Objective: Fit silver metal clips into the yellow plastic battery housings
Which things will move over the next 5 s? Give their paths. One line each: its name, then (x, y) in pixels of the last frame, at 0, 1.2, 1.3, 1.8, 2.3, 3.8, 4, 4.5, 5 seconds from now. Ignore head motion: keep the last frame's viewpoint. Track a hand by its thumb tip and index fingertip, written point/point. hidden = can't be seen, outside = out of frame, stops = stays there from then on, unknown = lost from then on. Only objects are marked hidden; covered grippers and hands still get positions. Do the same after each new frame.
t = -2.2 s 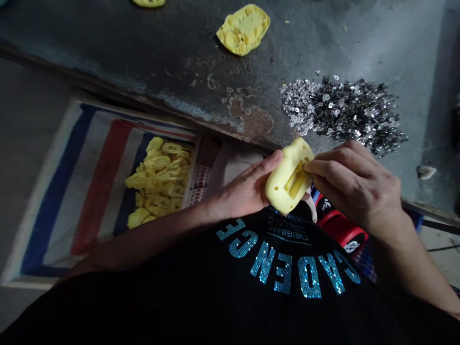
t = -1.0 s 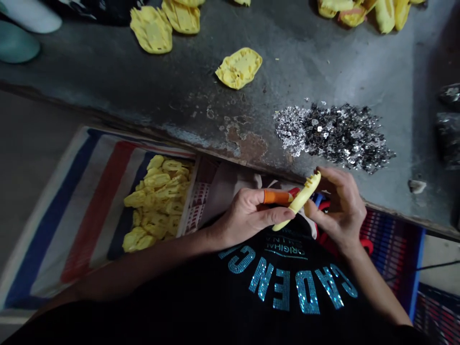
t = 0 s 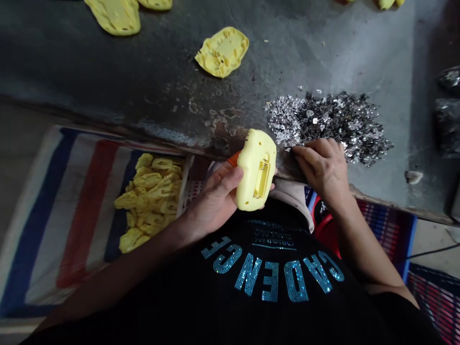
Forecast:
yellow plastic battery housing: (256, 171) (275, 193) (274, 195) (276, 198) (277, 196) (295, 206) (298, 205) (203, 165) hidden
yellow plastic battery housing: (223, 52) (223, 52) (223, 52) (223, 52) (223, 52) (223, 52) (223, 52) (223, 52) (212, 57)
small silver metal clip: hidden (299, 183) (291, 178) (288, 180) (285, 182) hidden hidden hidden hidden
left hand: (245, 160)/(265, 151) (268, 171)/(293, 171) (268, 172)/(297, 172) (267, 175)/(301, 173) (269, 180)/(293, 172) (300, 253)/(294, 186) (303, 247)/(300, 208) (189, 187)/(188, 173) (112, 171)/(76, 113)
right hand: (300, 154)/(292, 150) (302, 189)/(303, 186) (300, 185)/(293, 182) (289, 186)/(292, 181) (289, 183)/(294, 182) (297, 208)/(316, 169) (298, 204)/(323, 170) (235, 148)/(215, 121) (238, 65)/(230, 65)

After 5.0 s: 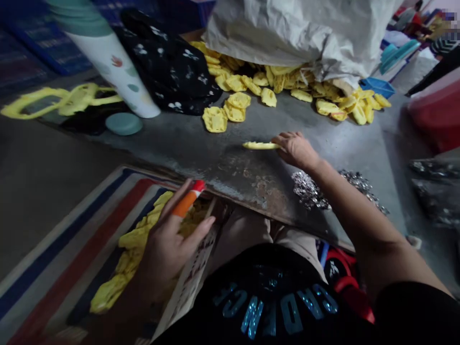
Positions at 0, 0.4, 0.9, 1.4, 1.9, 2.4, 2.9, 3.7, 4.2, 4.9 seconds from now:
yellow plastic battery housing: (262, 146) (294, 266) (323, 245) (320, 248) (316, 249) (320, 249) (315, 249) (311, 248) (308, 248) (325, 257)
small silver metal clip: hidden hidden hidden hidden hidden hidden hidden (374, 237) (376, 238) (383, 243)
left hand: (206, 217)/(207, 183) (302, 249)/(303, 229) (323, 217)/(327, 227) (321, 224)/(324, 233) (321, 225)/(319, 232) (324, 225)/(324, 235) (323, 226)/(316, 234) (319, 224)/(315, 230) (312, 222)/(316, 231) (328, 227)/(336, 243)
right hand: (277, 150)/(270, 148) (306, 250)/(297, 239) (365, 223)/(365, 224) (365, 224)/(366, 222) (373, 235)/(370, 234) (392, 249)/(391, 249) (380, 244)/(377, 243) (376, 240)/(376, 243) (379, 242)/(375, 238) (381, 247)/(382, 243)

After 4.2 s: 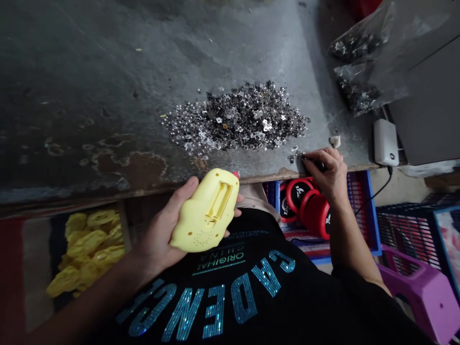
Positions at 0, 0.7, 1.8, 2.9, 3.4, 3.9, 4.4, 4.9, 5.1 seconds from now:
yellow plastic battery housing: (207, 212) (222, 214) (216, 223) (207, 223) (206, 229) (143, 226) (126, 205) (159, 195) (164, 194)
small silver metal clip: (303, 157) (296, 162) (222, 193) hidden hidden hidden hidden hidden hidden
left hand: (200, 179)/(230, 182) (208, 178)/(249, 186) (201, 184)/(244, 182) (187, 197)/(219, 172) (185, 238)/(219, 205) (120, 270)/(133, 185) (89, 225)/(144, 174) (128, 210)/(168, 167) (135, 208)/(171, 166)
right hand: (305, 160)/(302, 157) (296, 167)/(295, 163) (237, 194)/(212, 198) (221, 203)/(214, 189) (228, 206)/(225, 192) (176, 223)/(180, 211) (247, 157)/(246, 157) (234, 148)/(236, 148) (232, 151)/(234, 152)

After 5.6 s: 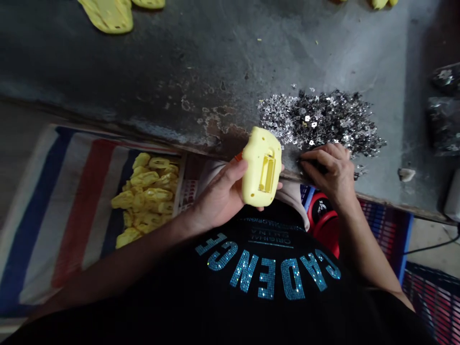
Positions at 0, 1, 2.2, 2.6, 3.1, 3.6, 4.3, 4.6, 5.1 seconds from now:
yellow plastic battery housing: (262, 167) (274, 188) (284, 192) (293, 193) (262, 165) (269, 172) (277, 195) (279, 198) (281, 196)
left hand: (251, 155)/(274, 150) (264, 167)/(295, 171) (283, 199)/(287, 168) (287, 220)/(290, 187) (253, 170)/(261, 142) (265, 171)/(270, 156) (265, 173)/(296, 175) (269, 177)/(297, 176) (274, 181)/(294, 174)
right hand: (304, 160)/(301, 159) (294, 184)/(280, 181) (289, 191)/(289, 157) (295, 190)/(304, 162) (307, 175)/(302, 171) (305, 180)/(305, 179) (300, 184)/(292, 180) (293, 183)/(298, 174) (291, 182)/(299, 171)

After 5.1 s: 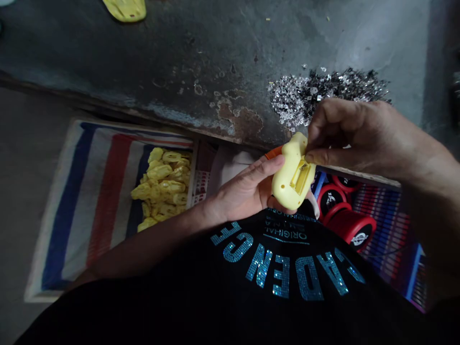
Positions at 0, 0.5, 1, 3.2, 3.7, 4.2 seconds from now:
yellow plastic battery housing: (293, 172) (292, 170) (272, 166) hidden hidden hidden
yellow plastic battery housing: hidden hidden outside hidden hidden (243, 183)
left hand: (288, 152)/(306, 152) (286, 155)/(299, 146) (269, 178)/(278, 151) unknown
right hand: (303, 159)/(312, 146) (305, 156)/(307, 144) (279, 158)/(280, 126) (376, 156)/(372, 152) (383, 158)/(382, 165) (386, 166)/(382, 165)

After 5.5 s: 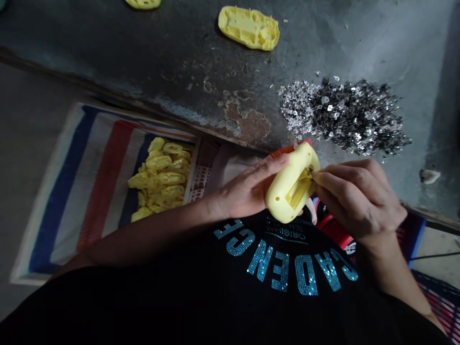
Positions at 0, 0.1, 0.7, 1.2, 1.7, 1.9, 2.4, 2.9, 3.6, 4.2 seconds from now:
yellow plastic battery housing: (293, 182) (293, 183) (285, 150) (282, 198) (288, 188) (288, 191) (290, 191) (290, 190) (291, 187) (299, 196)
small silver metal clip: (310, 172) (312, 173) (301, 188) (307, 196) (319, 165) (318, 163) (315, 167) (320, 164) (313, 169) hidden
left hand: (299, 155)/(312, 148) (299, 155)/(314, 147) (294, 179)/(274, 105) (284, 150)/(309, 182) (288, 156)/(323, 170) (292, 158)/(326, 169) (295, 161)/(318, 164) (292, 157)/(323, 165) (294, 162)/(312, 155) (303, 203)/(318, 172)
right hand: (316, 184)/(306, 177) (316, 184)/(306, 177) (311, 193)/(307, 188) (312, 199)/(314, 196) (319, 174)/(320, 171) (320, 173)/(317, 169) (319, 178)/(310, 175) (325, 171)/(320, 164) (314, 172)/(319, 179) (312, 186)/(317, 169)

